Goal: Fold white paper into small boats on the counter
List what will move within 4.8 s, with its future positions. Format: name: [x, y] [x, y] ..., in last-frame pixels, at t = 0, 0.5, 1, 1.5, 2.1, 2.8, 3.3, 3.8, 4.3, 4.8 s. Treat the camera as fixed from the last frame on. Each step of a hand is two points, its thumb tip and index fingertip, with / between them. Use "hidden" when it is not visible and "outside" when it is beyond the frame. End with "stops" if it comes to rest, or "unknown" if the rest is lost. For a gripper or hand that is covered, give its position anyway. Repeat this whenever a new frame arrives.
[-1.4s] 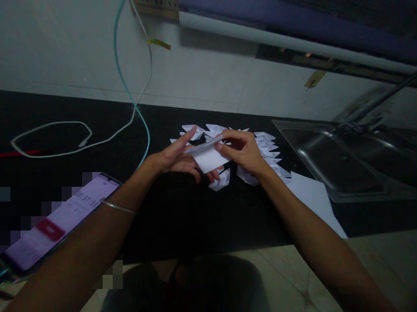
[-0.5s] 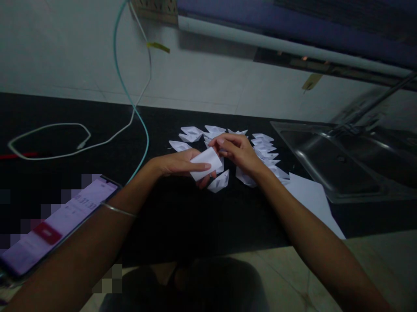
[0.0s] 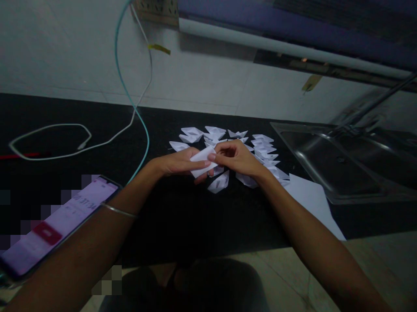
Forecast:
folded white paper: [204, 161] [205, 161] [209, 165] [208, 153] [209, 153] [212, 148] [212, 150] [208, 156] [209, 160] [211, 154]
left hand: [214, 165]/[209, 173] [215, 164]/[209, 173] [218, 171]/[213, 178] [218, 160]/[209, 167] [216, 154]/[210, 158] [206, 145]/[204, 147] [204, 143]/[206, 138] [205, 140]/[205, 151] [209, 150]/[203, 159] [208, 145]/[199, 159]
right hand: [210, 160]/[215, 164] [210, 156]/[208, 151] [207, 163]/[207, 157] [213, 154]/[211, 152] [212, 153]/[215, 157] [217, 146]/[221, 154] [216, 146]/[217, 154] [213, 154]/[217, 160] [211, 151]/[216, 161] [216, 145]/[222, 159]

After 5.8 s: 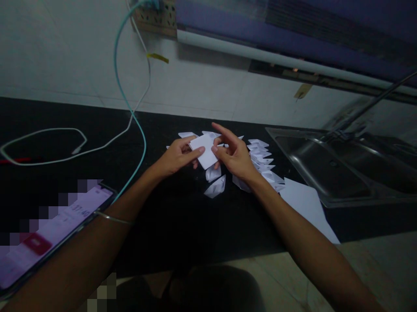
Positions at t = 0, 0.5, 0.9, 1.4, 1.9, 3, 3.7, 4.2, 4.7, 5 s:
folded white paper: [205, 151] [194, 155] [191, 156] [193, 158] [197, 156] [210, 148] [209, 148] [210, 150] stops
left hand: [209, 151]/[204, 155] [203, 157]/[201, 155] [203, 154]/[203, 154] [203, 152]/[206, 152] [204, 145]/[202, 154] [213, 151]/[216, 139] [206, 146]/[204, 144] [207, 151]/[203, 146] [206, 149]/[201, 148] [206, 148]/[200, 144]
right hand: [211, 148]/[210, 126] [207, 156]/[199, 143] [204, 157]/[197, 143] [207, 155]/[206, 154] [211, 157]/[204, 155] [213, 147]/[211, 143] [210, 149]/[208, 148] [212, 146]/[212, 147] [215, 142]/[218, 145] [215, 141]/[218, 146]

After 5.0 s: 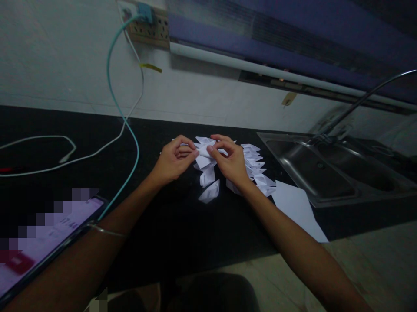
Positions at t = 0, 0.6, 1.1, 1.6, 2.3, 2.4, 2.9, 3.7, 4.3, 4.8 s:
left hand: [199, 154]/[193, 150] [199, 154]/[194, 152] [201, 155]/[195, 152] [204, 157]/[201, 168] [196, 155]/[193, 166] [195, 155]/[192, 168] [196, 151]/[196, 151] [199, 151]/[196, 152] [194, 144]/[191, 160] [192, 150]/[191, 163]
right hand: [208, 147]/[211, 152] [209, 147]/[211, 151] [205, 149]/[213, 140] [201, 151]/[206, 146] [204, 154]/[204, 157] [203, 153]/[204, 157] [206, 150]/[207, 153] [205, 148]/[205, 151] [199, 154]/[200, 155] [194, 163]/[194, 161]

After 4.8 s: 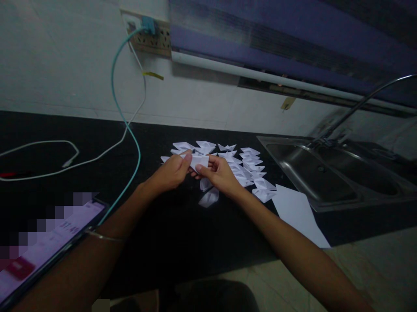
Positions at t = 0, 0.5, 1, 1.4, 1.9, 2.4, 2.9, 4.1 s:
folded white paper: [199, 163] [198, 166] [201, 171] [204, 169] [202, 162] [199, 162] [191, 168] [196, 174]
left hand: [193, 155]/[192, 167] [193, 153]/[187, 171] [198, 159]/[188, 177] [202, 162]/[193, 177] [208, 169]/[195, 183] [195, 145]/[191, 170] [196, 150]/[188, 168] [194, 156]/[190, 168]
right hand: [194, 167]/[194, 166] [196, 168]/[196, 170] [196, 163]/[195, 171] [201, 160]/[199, 161] [203, 154]/[201, 159] [201, 156]/[198, 160] [190, 167]/[198, 156] [198, 162]/[197, 161]

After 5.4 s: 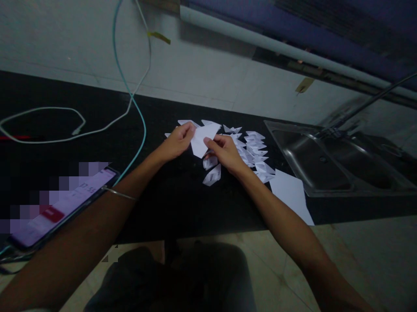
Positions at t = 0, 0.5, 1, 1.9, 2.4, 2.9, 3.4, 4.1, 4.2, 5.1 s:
folded white paper: [203, 140] [203, 125] [204, 125] [204, 131] [203, 133] [202, 141] [205, 138] [202, 132] [202, 133] [203, 137]
left hand: [198, 127]/[196, 136] [195, 120]/[192, 136] [199, 129]/[195, 137] [196, 137]/[198, 120] [197, 134]/[198, 125] [200, 141]/[196, 134] [200, 142]/[201, 132] [197, 132]/[194, 130] [199, 134]/[195, 130] [201, 138]/[206, 130]
right hand: [203, 138]/[206, 148] [202, 138]/[204, 145] [208, 134]/[211, 137] [215, 132]/[214, 126] [215, 133]/[211, 128] [214, 135]/[211, 135] [215, 131]/[217, 130] [211, 136]/[212, 130] [212, 134]/[211, 130] [209, 136]/[209, 132]

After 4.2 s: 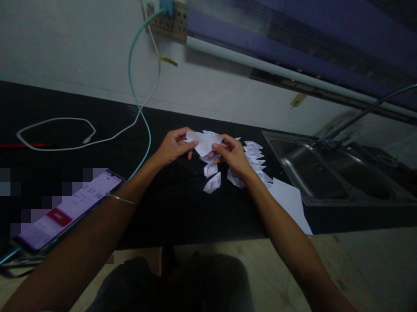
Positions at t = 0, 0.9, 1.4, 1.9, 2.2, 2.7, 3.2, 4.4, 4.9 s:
left hand: [201, 144]/[197, 141] [203, 148]/[207, 140] [192, 144]/[196, 146] [197, 134]/[199, 144] [203, 149]/[200, 156] [206, 152]/[199, 165] [205, 154]/[196, 164] [202, 141]/[201, 143] [202, 141]/[204, 136]
right hand: [212, 145]/[212, 141] [210, 146]/[210, 143] [217, 146]/[212, 140] [215, 150]/[208, 144] [213, 153]/[206, 148] [217, 149]/[207, 146] [207, 151]/[207, 153] [218, 140]/[219, 153] [216, 140]/[210, 137]

